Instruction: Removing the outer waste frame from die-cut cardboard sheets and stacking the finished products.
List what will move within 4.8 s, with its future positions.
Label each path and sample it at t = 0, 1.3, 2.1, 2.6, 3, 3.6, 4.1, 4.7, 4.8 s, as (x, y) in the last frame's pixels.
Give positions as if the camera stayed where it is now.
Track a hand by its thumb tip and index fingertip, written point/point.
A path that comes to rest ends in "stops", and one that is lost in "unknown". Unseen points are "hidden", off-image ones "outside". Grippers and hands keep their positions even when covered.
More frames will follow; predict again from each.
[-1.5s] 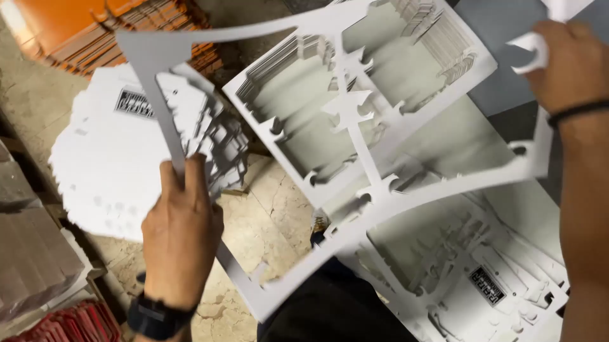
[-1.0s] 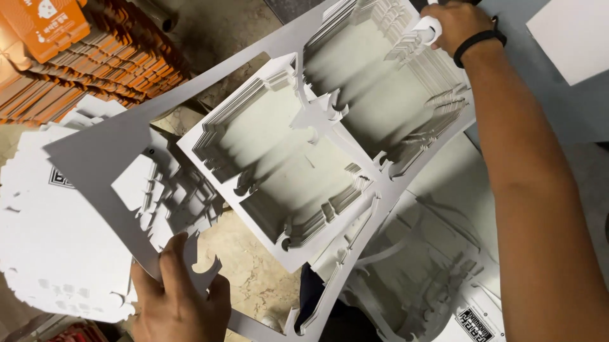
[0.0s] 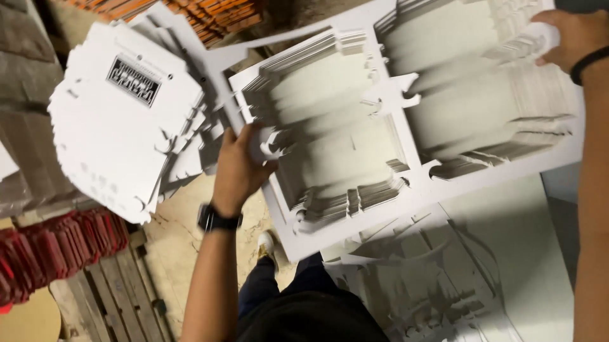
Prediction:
left hand: (275, 164)/(263, 126) (280, 161)/(268, 136) (265, 170)/(255, 135) (286, 163)/(259, 129) (260, 167)/(258, 130) (278, 164)/(271, 131) (276, 180)/(266, 146) (268, 170)/(258, 134) (279, 167)/(264, 132)

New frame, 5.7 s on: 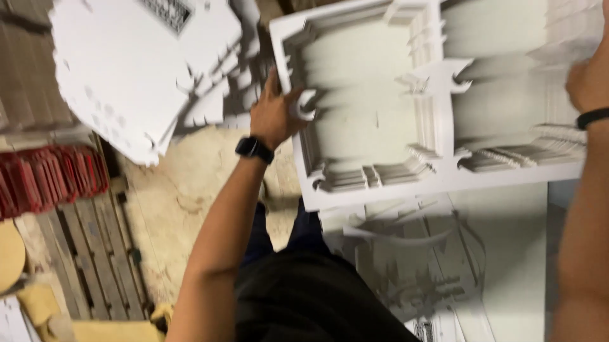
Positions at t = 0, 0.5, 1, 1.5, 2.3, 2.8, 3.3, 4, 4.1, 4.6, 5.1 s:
white cardboard waste frame: (441, 76) (424, 85) (386, 91) (336, 115) (445, 190) stops
white cardboard waste frame: (414, 285) (414, 285) (414, 285) (414, 285) (408, 313) outside outside outside outside (430, 341) outside
left hand: (307, 124)/(304, 89) (308, 125)/(303, 86) (315, 123)/(311, 96) (313, 123)/(302, 84) (395, 223)/(397, 206) (378, 314)/(378, 319) (361, 336)/outside (359, 316)/(364, 321) (356, 313)/(360, 314) (353, 300)/(358, 298) (362, 302)/(367, 303)

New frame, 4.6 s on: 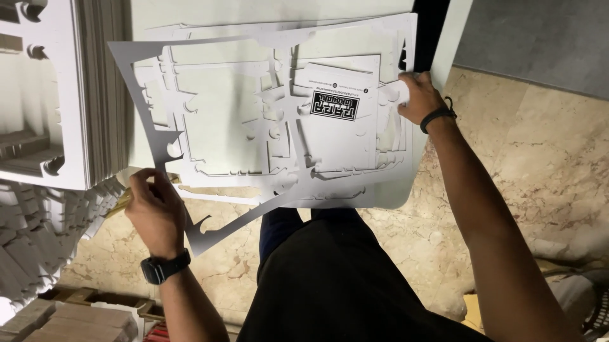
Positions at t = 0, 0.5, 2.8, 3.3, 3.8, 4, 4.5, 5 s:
white cardboard waste frame: (284, 105) (270, 105) (226, 29) outside outside outside outside outside
left hand: (156, 177)/(156, 172) (144, 172)/(145, 166) (162, 146)/(104, 116) outside outside outside outside outside
right hand: (401, 108)/(400, 79) (410, 105)/(412, 74) unknown

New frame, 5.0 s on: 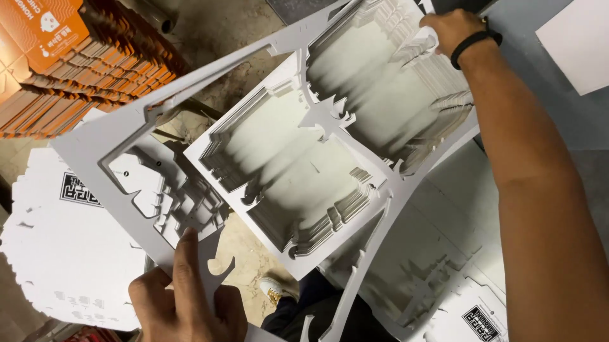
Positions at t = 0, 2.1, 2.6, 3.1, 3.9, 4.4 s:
left hand: (205, 296)/(191, 234) (261, 203)/(238, 182) (257, 217)/(233, 189) (218, 220)/(214, 191) (248, 205)/(227, 174) (247, 207)/(231, 179)

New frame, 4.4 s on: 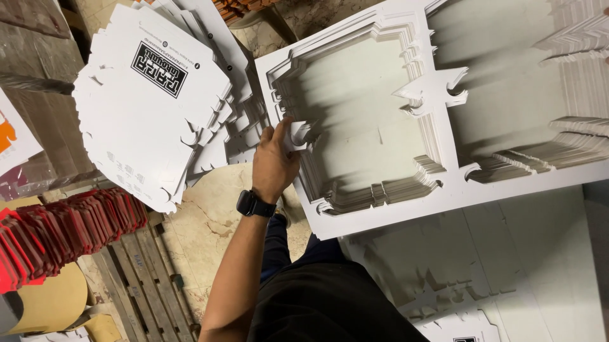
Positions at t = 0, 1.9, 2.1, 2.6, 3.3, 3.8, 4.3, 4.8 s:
white cardboard waste frame: (432, 90) (432, 88) (425, 93) (425, 100) (430, 98) (433, 98) (432, 98) (436, 104)
left hand: (294, 155)/(290, 120) (306, 154)/(300, 123) (307, 145)/(298, 123) (317, 166)/(286, 111) (352, 240)/(351, 214) (343, 229)/(346, 224) stops
right hand: (571, 90)/(580, 45) (531, 64)/(525, 61) (444, 99)/(438, 92) (429, 119)/(422, 110) (441, 214)/(440, 162) (453, 204)/(445, 167) (450, 208)/(451, 170) (451, 208)/(453, 175)

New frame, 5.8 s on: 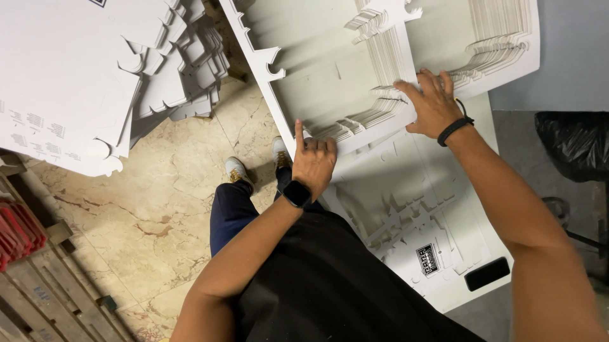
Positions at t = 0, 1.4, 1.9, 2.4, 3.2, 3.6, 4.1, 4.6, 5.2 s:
left hand: (324, 152)/(328, 138) (324, 155)/(334, 127) (270, 203)/(263, 185) (248, 203)/(238, 190) (239, 200)/(230, 191) stops
right hand: (409, 125)/(400, 85) (387, 42)/(410, 7) outside outside outside outside outside outside outside

